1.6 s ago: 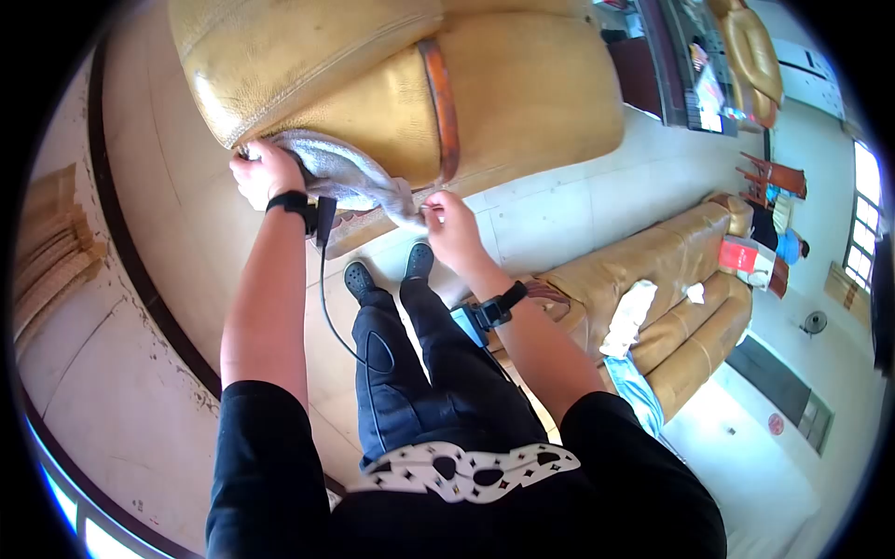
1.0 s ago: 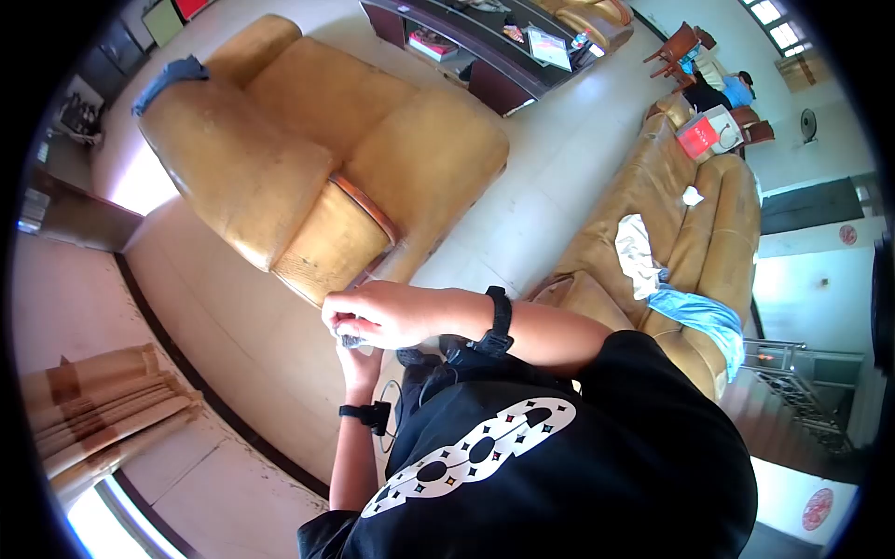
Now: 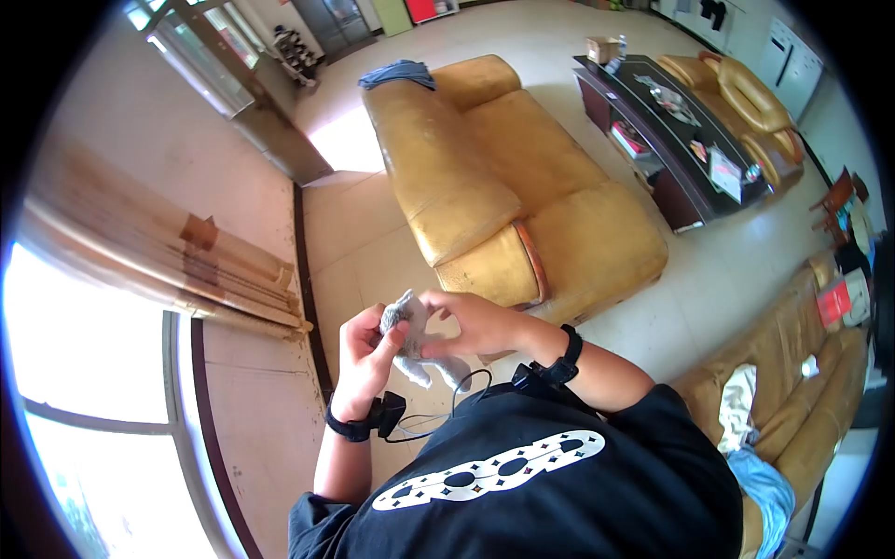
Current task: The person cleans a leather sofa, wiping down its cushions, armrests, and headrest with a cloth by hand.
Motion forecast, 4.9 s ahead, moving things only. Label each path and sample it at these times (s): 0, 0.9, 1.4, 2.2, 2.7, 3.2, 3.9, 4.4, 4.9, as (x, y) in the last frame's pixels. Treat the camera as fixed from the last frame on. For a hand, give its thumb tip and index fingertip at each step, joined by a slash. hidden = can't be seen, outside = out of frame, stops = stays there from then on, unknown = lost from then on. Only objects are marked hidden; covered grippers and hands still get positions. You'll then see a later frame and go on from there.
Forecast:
gray cleaning cloth: (413, 335) (354, 379) (274, 318) (310, 67) (358, 112) (396, 121) (404, 104) (401, 93) (425, 125)
left hand: (403, 322)/(401, 332) (287, 393)/(283, 384) (242, 337)/(241, 333) (266, 71)/(266, 67) (321, 130)/(323, 131) (386, 118)/(390, 103) (396, 107)/(406, 98) (392, 97)/(400, 86) (411, 131)/(426, 121)
right hand: (422, 354)/(415, 319) (416, 346)/(421, 338) (313, 290)/(315, 286) (341, 20)/(346, 20) (377, 126)/(382, 126) (421, 116)/(433, 104) (394, 106)/(412, 98) (391, 94)/(400, 87) (414, 138)/(425, 132)

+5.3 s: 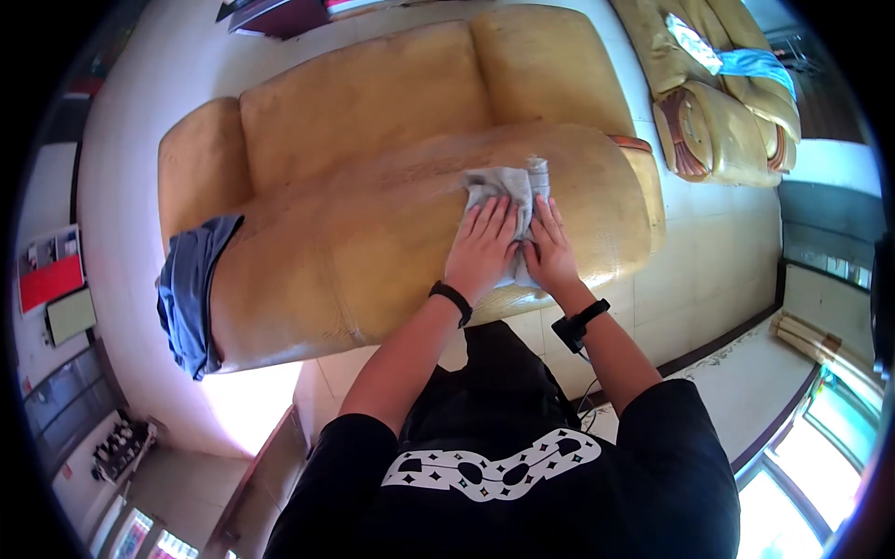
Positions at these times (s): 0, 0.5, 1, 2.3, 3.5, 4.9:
gray cleaning cloth: (512, 210) (305, 267) (255, 317) (395, 284) (344, 270) (262, 304)
left hand: (514, 242)/(513, 206) (296, 300)/(289, 277) (261, 339)/(249, 322) (382, 318)/(384, 292) (332, 292)/(326, 264) (250, 335)/(241, 321)
right hand: (532, 240)/(531, 215) (309, 299)/(295, 279) (264, 342)/(252, 329) (406, 301)/(410, 282) (361, 294)/(356, 278) (265, 329)/(261, 315)

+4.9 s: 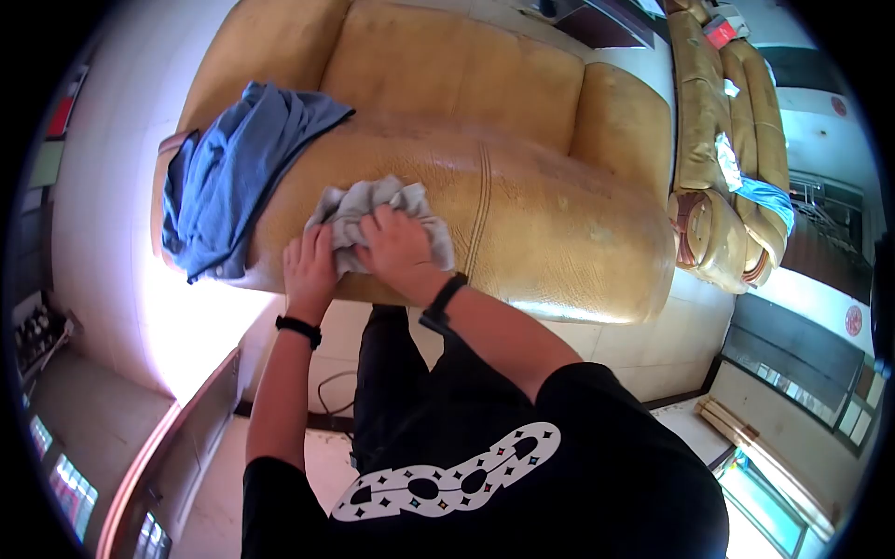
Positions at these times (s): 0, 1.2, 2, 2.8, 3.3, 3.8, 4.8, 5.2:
gray cleaning cloth: (375, 218) (633, 291) (647, 415) (721, 417) (763, 398) (781, 364) (779, 282) (773, 270)
left hand: (331, 249)/(332, 226) (611, 310)/(627, 299) (655, 407)/(656, 402) (729, 406)/(729, 399) (761, 396)/(758, 391) (781, 362)/(779, 357) (779, 292)/(777, 283) (777, 281)/(779, 273)
right hand: (361, 250)/(371, 230) (619, 313)/(631, 303) (635, 435)/(638, 428) (716, 430)/(712, 431) (760, 404)/(763, 400) (779, 373)/(785, 365) (778, 283)/(780, 283) (768, 268)/(769, 265)

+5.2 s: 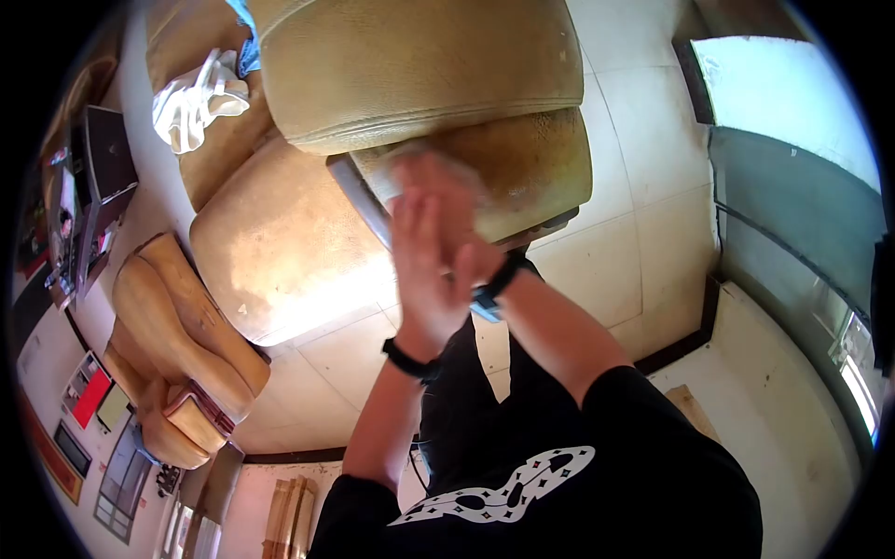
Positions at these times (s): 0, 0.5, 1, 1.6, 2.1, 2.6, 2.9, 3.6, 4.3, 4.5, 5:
gray cleaning cloth: (436, 175) (535, 145) (458, 150) (431, 171) (598, 180) (379, 260) (465, 224) (526, 42) outside outside outside
left hand: (462, 243)/(431, 199) (603, 209)/(605, 152) (498, 222)/(504, 182) (507, 232)/(507, 195) (615, 255)/(631, 233) (430, 306)/(424, 274) (526, 277)/(529, 244) (612, 176)/(640, 125) outside outside outside
right hand: (396, 202)/(403, 171) (504, 175)/(511, 152) (457, 203)/(465, 183) (444, 227)/(443, 204) (576, 209)/(587, 196) (373, 290)/(375, 269) (494, 242)/(506, 220) (531, 73)/(559, 40) outside (364, 2)/outside outside

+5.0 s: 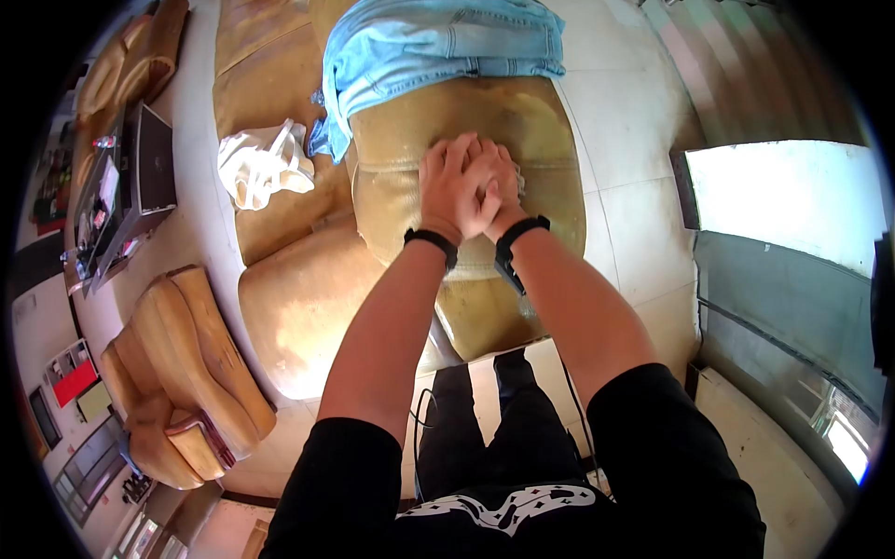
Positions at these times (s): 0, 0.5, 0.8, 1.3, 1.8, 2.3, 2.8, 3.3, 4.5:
gray cleaning cloth: (516, 182) (525, 245) (528, 267) (485, 153) (470, 134) (477, 150) (495, 241) (538, 168) (527, 158)
left hand: (495, 181)/(492, 155) (506, 255)/(498, 224) (513, 285)/(503, 254) (460, 135)/(440, 115) (439, 108)/(425, 89) (436, 136)/(426, 120) (473, 253)/(464, 238) (526, 161)/(512, 140) (503, 131)/(501, 116)
right hand: (455, 169)/(455, 151) (466, 239)/(467, 227) (472, 270)/(474, 256) (405, 162)/(403, 149) (416, 155)/(408, 122) (414, 157)/(411, 150) (442, 256)/(440, 251) (457, 163)/(453, 156) (464, 150)/(461, 137)

